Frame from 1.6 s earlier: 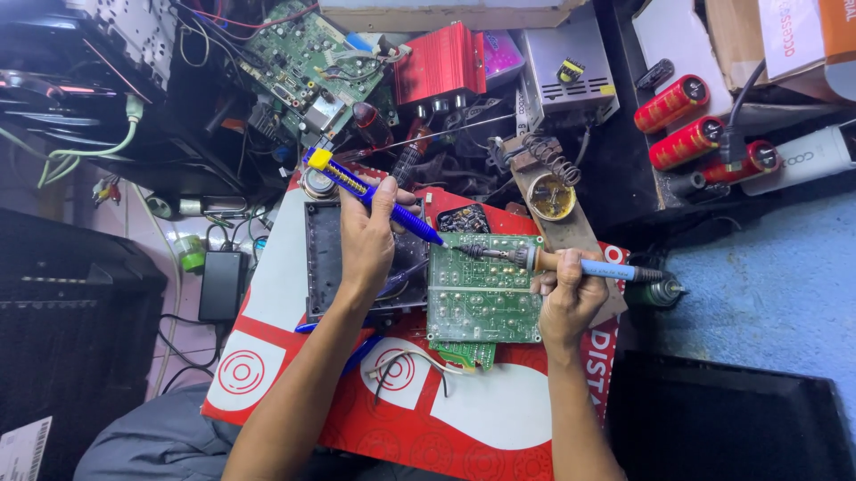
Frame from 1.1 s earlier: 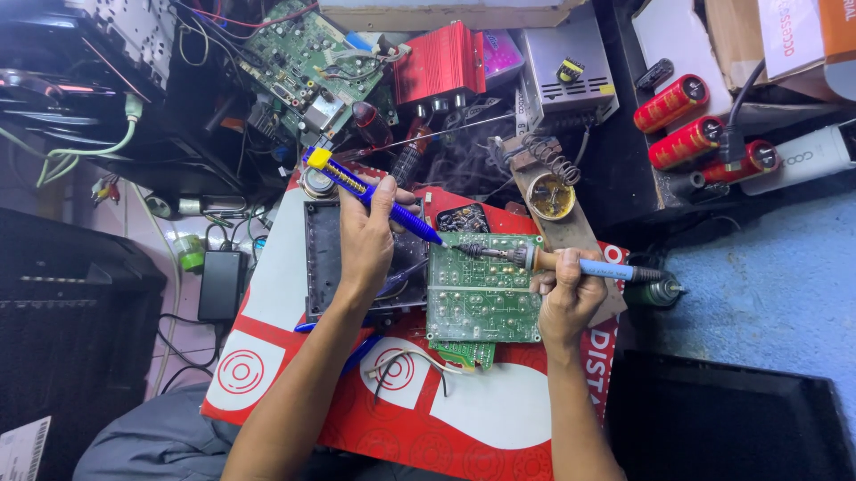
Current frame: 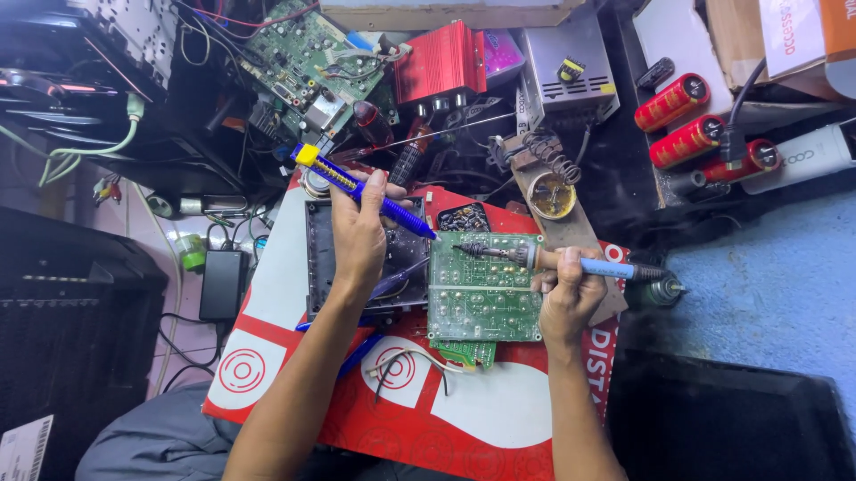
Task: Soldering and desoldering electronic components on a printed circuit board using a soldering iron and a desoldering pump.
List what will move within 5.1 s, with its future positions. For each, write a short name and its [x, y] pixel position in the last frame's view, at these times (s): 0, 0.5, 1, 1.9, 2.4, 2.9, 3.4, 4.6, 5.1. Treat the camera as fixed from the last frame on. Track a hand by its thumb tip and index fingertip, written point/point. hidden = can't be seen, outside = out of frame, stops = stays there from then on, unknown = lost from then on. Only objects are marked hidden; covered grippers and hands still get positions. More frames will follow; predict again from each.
blue and yellow desoldering pump: [365, 194] [367, 194] [369, 194] [375, 197] [411, 217] stops
left hand: [375, 172]/[368, 177] [379, 174]/[370, 178] [380, 175]/[373, 180] [414, 198]/[383, 186] [430, 242]/[417, 218] [436, 239]/[420, 216] stops

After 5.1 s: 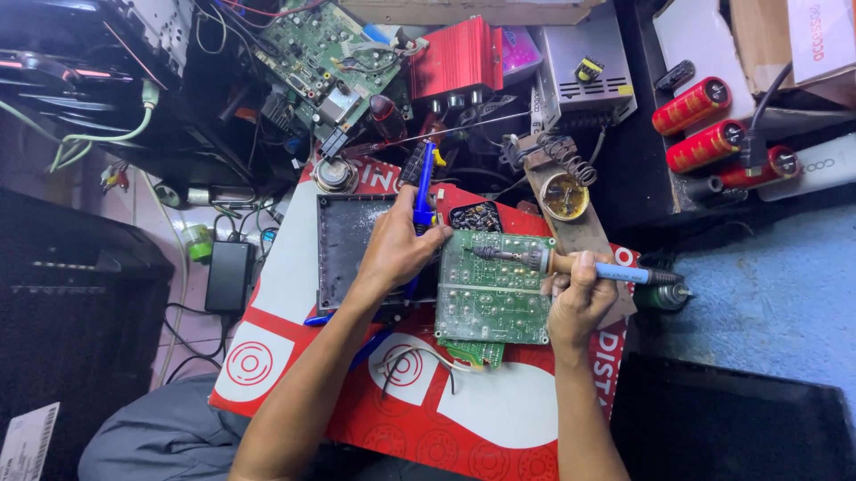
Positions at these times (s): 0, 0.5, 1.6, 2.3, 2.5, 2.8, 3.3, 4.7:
blue and yellow desoldering pump: [421, 208] [422, 209] [421, 208] [421, 210] [421, 209] [421, 210] [422, 211] [377, 190]
left hand: [447, 233]/[431, 211] [446, 233]/[431, 212] [446, 233]/[431, 211] [446, 232]/[431, 211] [446, 233]/[430, 211] [446, 233]/[430, 211] [447, 233]/[430, 211] [411, 171]/[387, 172]
right hand: [588, 253]/[567, 258] [588, 252]/[566, 257] [585, 253]/[568, 259] [578, 263]/[571, 263] [575, 260]/[573, 262] [581, 260]/[571, 262] [576, 264]/[571, 260] [582, 270]/[569, 264]

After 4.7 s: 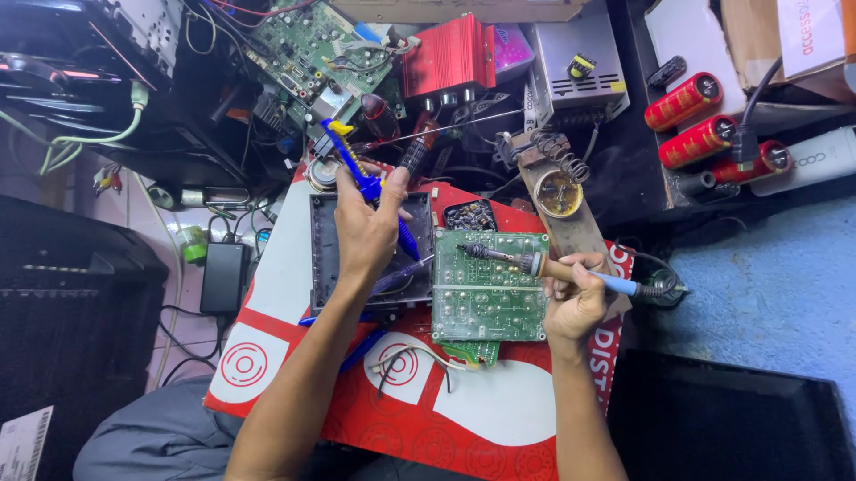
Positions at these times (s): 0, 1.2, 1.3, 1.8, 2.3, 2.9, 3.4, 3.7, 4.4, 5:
blue and yellow desoldering pump: [370, 190] [349, 185] [348, 185] [351, 186] [352, 187] [353, 186] [353, 186] [353, 187] [358, 188] [323, 182]
left hand: [404, 170]/[381, 171] [357, 163]/[352, 164] [356, 164]/[350, 165] [364, 162]/[349, 161] [362, 163]/[351, 161] [364, 165]/[352, 163] [364, 165]/[353, 162] [364, 165]/[352, 163] [375, 166]/[361, 165] [337, 157]/[324, 155]

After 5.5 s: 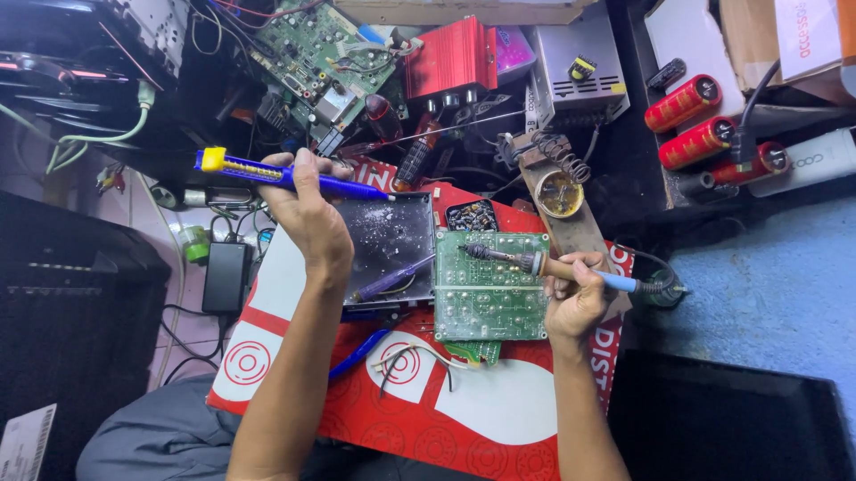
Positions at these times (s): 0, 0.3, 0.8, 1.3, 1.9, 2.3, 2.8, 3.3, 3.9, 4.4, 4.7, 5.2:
blue and yellow desoldering pump: [294, 178] [316, 178] [332, 181] [339, 181] [358, 185] [353, 182] [343, 185] [344, 230] [361, 286] [373, 292] stops
soldering iron with light blue handle: [563, 270] [563, 270] [563, 270] [566, 269] [568, 269] [581, 269] [596, 269] [611, 269] [624, 275] [609, 254] [601, 248] [610, 250]
left hand: [301, 153]/[290, 155] [326, 152]/[315, 154] [349, 157]/[336, 156] [356, 159]/[343, 158] [375, 162]/[361, 161] [372, 161]/[357, 159] [359, 159]/[345, 158] [369, 209]/[345, 205] [394, 275]/[363, 274] [408, 285]/[376, 284] stops
right hand: [577, 262]/[565, 259] [577, 262]/[564, 259] [577, 261]/[564, 259] [582, 261]/[567, 259] [583, 260]/[567, 258] [609, 264]/[589, 259] [627, 267]/[605, 261] [643, 270]/[624, 266] [654, 281]/[637, 272] [620, 260]/[621, 250] [609, 252]/[611, 243] [616, 256]/[621, 246]

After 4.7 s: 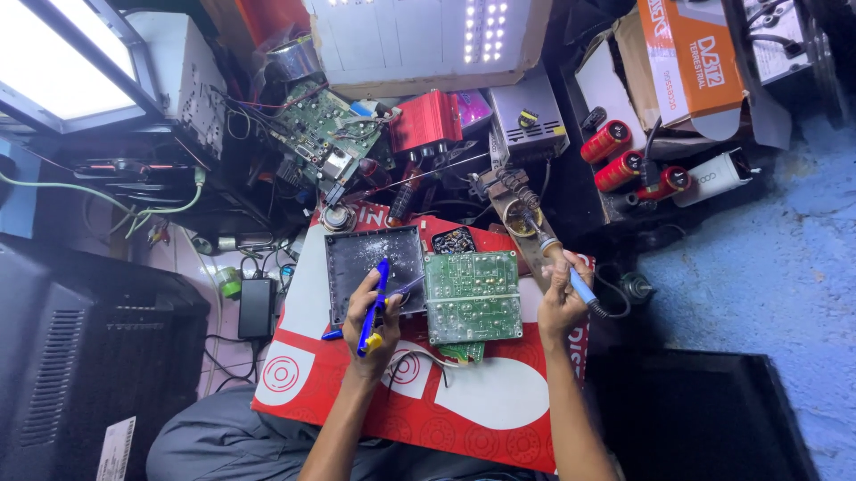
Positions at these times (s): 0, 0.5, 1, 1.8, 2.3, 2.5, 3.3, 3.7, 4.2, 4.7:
soldering iron with light blue handle: [558, 258] [563, 259] [560, 262] [568, 264] [571, 257] [571, 257] [566, 257] [569, 261] [585, 275] [585, 288]
right hand: [563, 261]/[566, 253] [567, 264]/[571, 255] [560, 266]/[563, 259] [582, 270]/[578, 263] [588, 262]/[582, 257] [586, 262]/[582, 257] [579, 263]/[578, 254] [581, 265]/[580, 255] [606, 278]/[595, 273] [609, 292]/[596, 292]

